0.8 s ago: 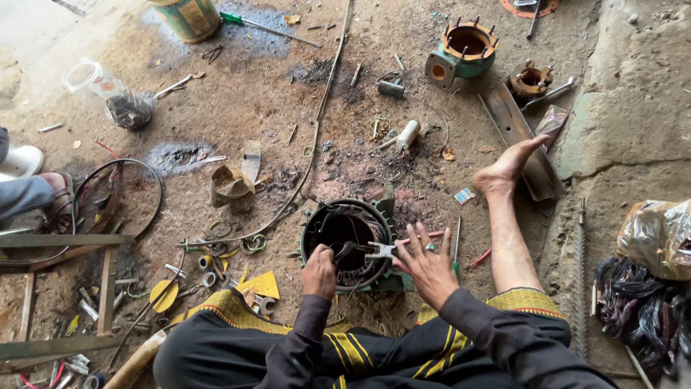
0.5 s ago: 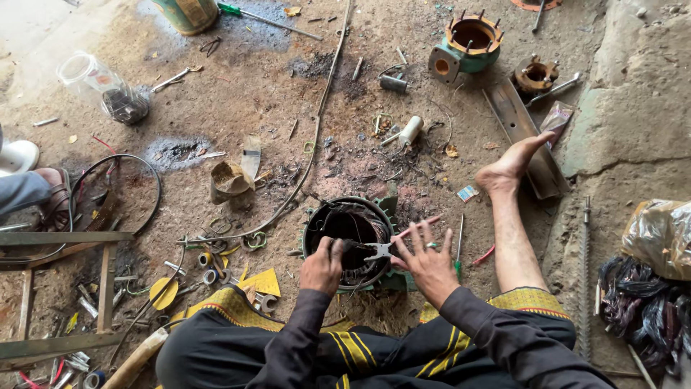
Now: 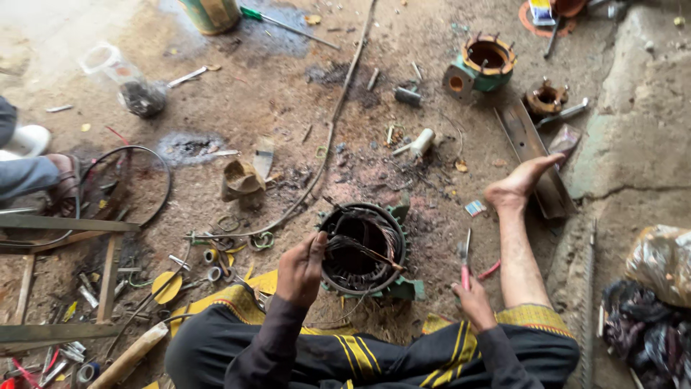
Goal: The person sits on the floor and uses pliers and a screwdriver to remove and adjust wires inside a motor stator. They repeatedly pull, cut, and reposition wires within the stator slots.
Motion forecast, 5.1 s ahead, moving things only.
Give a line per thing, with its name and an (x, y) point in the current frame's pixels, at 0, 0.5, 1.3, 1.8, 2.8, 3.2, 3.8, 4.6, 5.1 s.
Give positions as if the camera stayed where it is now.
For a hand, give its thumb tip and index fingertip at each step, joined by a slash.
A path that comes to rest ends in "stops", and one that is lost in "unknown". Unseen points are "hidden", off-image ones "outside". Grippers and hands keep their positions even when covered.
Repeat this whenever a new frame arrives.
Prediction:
red-handled pliers: (466, 266) (441, 274) stops
bundle of dark copper winding wire: (351, 244) (361, 288) (380, 284) (403, 320) (398, 320) (405, 317) (410, 292) (415, 263) (407, 258)
left hand: (322, 241)/(323, 251) (329, 284)/(339, 285) (345, 272)/(357, 270) (396, 333)/(391, 315) (385, 331)/(390, 313) (395, 326)/(401, 315) (382, 290)/(400, 304) (380, 280)/(399, 274) (385, 275)/(402, 272)
right hand: (453, 283)/(455, 277) (397, 305)/(385, 297) (432, 310)/(430, 321) (431, 336)/(424, 312) (415, 333)/(410, 315) (429, 325)/(420, 303) (440, 305)/(426, 296) (445, 278)/(432, 284) (431, 269)/(418, 263)

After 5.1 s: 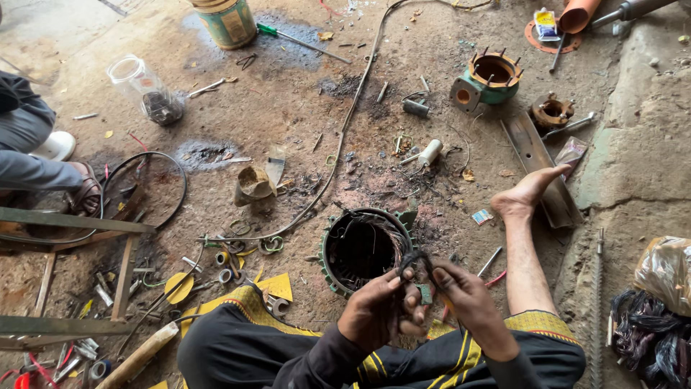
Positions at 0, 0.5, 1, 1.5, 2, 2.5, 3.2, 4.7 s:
bundle of dark copper winding wire: (415, 263) (381, 246) (375, 247) (370, 251) (389, 261) (408, 279) hidden (377, 277)
left hand: (393, 276)/(410, 274) (363, 254)/(382, 261) (360, 260)/(368, 288) (367, 263)/(379, 284) (387, 289)/(401, 307) (413, 310)/(429, 320) (409, 333)/(428, 350) (366, 309)/(381, 336)
right hand: (437, 276)/(425, 270) (398, 312)/(387, 309) (402, 315)/(391, 309) (424, 283)/(436, 260) (548, 170)/(542, 170) (573, 168)/(562, 168) (572, 170)/(558, 171) unknown

